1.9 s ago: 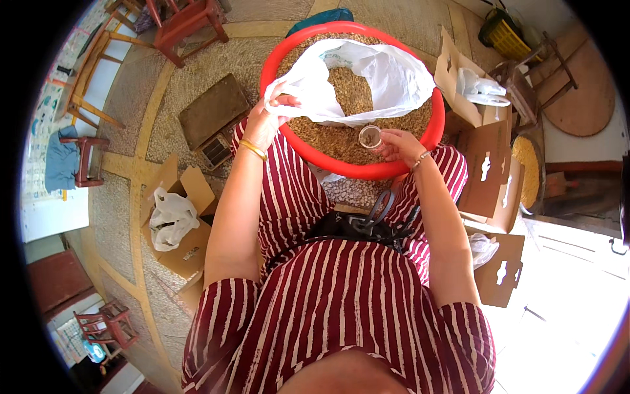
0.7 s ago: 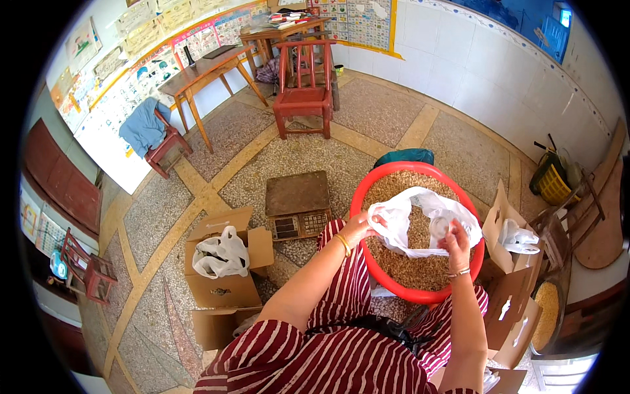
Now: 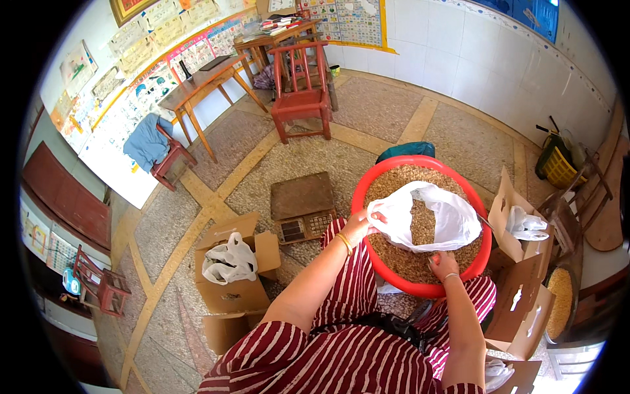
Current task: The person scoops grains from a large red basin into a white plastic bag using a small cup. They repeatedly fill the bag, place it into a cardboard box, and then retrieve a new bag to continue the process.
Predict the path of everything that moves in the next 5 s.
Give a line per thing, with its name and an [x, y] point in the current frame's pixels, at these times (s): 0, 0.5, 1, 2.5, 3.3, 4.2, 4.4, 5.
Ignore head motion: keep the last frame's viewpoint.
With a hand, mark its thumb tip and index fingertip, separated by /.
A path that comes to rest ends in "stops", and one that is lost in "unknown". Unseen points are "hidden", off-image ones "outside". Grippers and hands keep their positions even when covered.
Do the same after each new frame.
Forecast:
small clear cup with orange label: [434, 261] [426, 268] [431, 263] [425, 272] [416, 269] [441, 217] [437, 213] [431, 244]
right hand: [431, 262]/[439, 255] [420, 270]/[426, 260] [441, 258]/[437, 259] [425, 272]/[430, 260] [421, 265]/[421, 264] [437, 222]/[450, 207] [433, 223]/[440, 205] [439, 246]/[440, 235]

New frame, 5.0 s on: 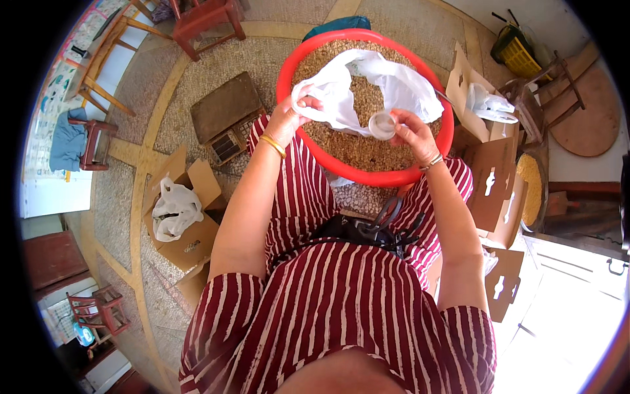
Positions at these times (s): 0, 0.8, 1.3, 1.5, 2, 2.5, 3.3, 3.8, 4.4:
small clear cup with orange label: [384, 125] [367, 153] [376, 151] [380, 127] [387, 96] [396, 96] [384, 152] [371, 155] [385, 124]
right hand: [395, 126]/[393, 113] [365, 158]/[372, 145] [387, 144]/[383, 144] [394, 122]/[389, 121] [382, 102]/[388, 84] [392, 110]/[400, 94] [381, 152]/[384, 143] [375, 150]/[376, 149] [400, 118]/[391, 119]

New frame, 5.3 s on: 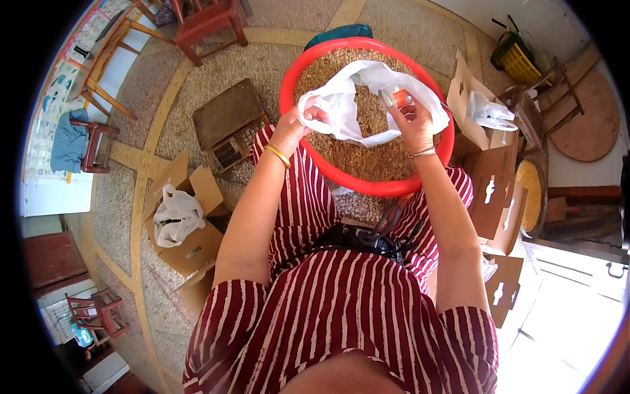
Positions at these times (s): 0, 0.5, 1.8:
small clear cup with orange label: [396, 98] [381, 160] [385, 113]
right hand: [390, 112]/[401, 94] [379, 160]/[385, 149] [390, 112]/[396, 105]

